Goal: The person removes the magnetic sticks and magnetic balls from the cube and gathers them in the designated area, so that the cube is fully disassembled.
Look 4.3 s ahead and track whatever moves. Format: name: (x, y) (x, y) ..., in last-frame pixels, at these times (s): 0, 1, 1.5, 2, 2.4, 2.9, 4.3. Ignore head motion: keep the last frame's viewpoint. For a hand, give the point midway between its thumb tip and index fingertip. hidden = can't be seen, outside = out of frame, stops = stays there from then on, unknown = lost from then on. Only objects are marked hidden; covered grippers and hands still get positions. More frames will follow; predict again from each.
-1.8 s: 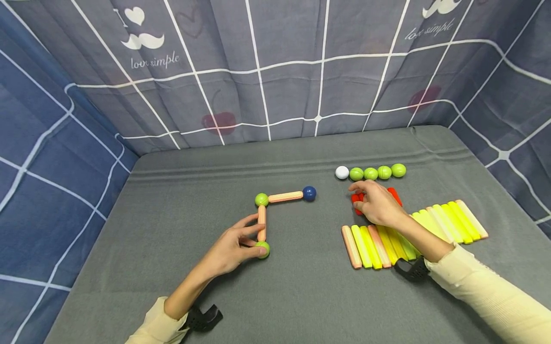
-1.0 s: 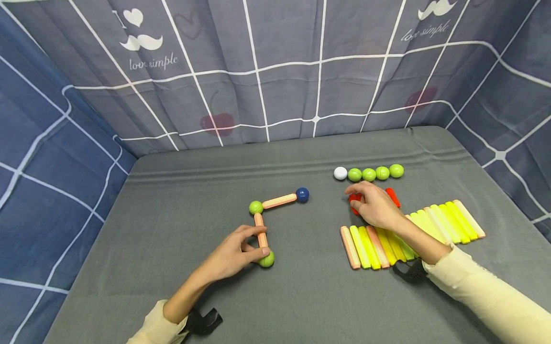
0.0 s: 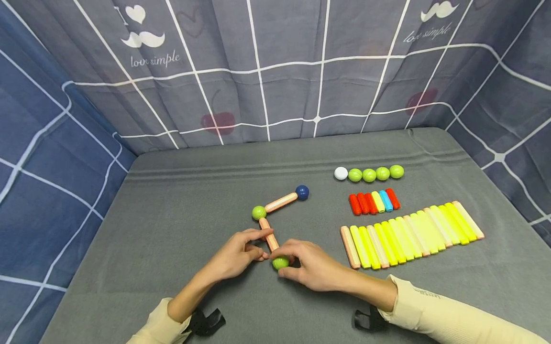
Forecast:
green magnetic ball: (281, 262) (308, 250) (310, 250) (322, 185) (324, 174) stops
long peach magnetic stick: (269, 236) (281, 248) (282, 253) (283, 253) (283, 248) stops
green magnetic ball: (259, 213) (253, 245) stops
long peach magnetic stick: (282, 202) (260, 219) (258, 222) stops
dark blue magnetic ball: (302, 192) (267, 198) (261, 200) (260, 200) stops
right hand: (272, 269) (302, 256) (303, 256) (318, 187) (321, 173) (324, 169) (269, 252)

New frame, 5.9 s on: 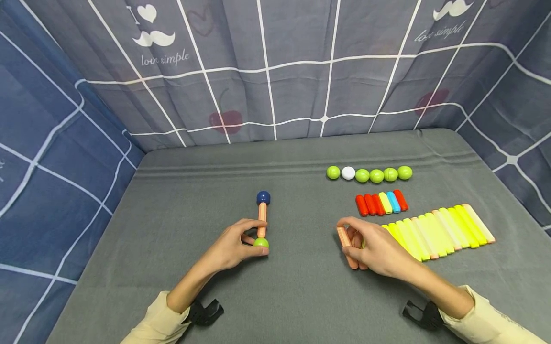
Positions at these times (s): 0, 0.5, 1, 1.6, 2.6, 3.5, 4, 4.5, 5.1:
green magnetic ball: (261, 245) (261, 246) (262, 246) (269, 249) (286, 246) (303, 243) (302, 242) (305, 215) (314, 176)
long peach magnetic stick: (263, 219) (261, 220) (258, 221) (258, 225) (266, 231) (277, 237) stops
dark blue magnetic ball: (263, 198) (261, 199) (256, 199) (249, 204) (246, 215) (251, 233) stops
left hand: (266, 240) (267, 240) (264, 238) (262, 235) (264, 232) (257, 233) stops
right hand: (340, 242) (344, 243) (344, 243) (334, 243) (279, 253) (296, 249) (296, 246) (299, 215) (311, 173)

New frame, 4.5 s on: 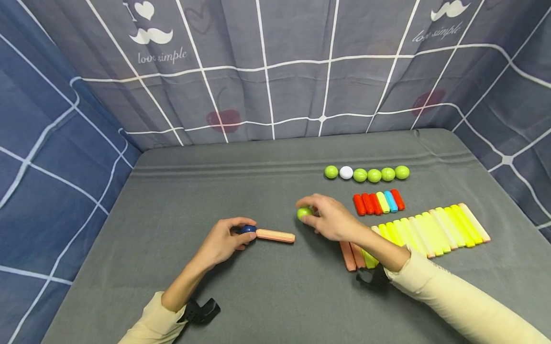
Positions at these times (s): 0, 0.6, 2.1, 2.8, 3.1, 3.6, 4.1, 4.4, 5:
green magnetic ball: (304, 214) (313, 175) stops
long peach magnetic stick: (276, 236) (275, 235) (276, 235) (274, 236) (276, 240) (295, 235) (320, 242) (332, 249) (338, 250)
right hand: (297, 214) (309, 172) (288, 201) (270, 240) (272, 242) (289, 232) (314, 238) (325, 245) (335, 245)

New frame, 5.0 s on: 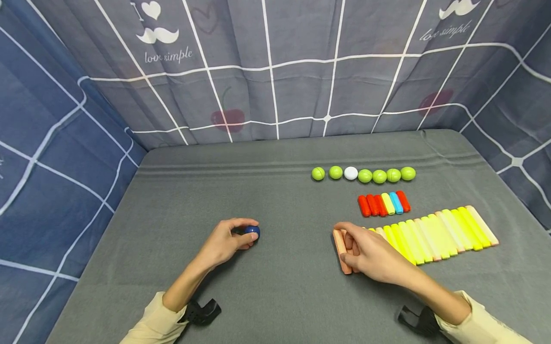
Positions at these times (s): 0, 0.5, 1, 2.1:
dark blue magnetic ball: (252, 232) (252, 232) (252, 232) (290, 182)
left hand: (255, 234) (255, 234) (255, 233) (289, 180)

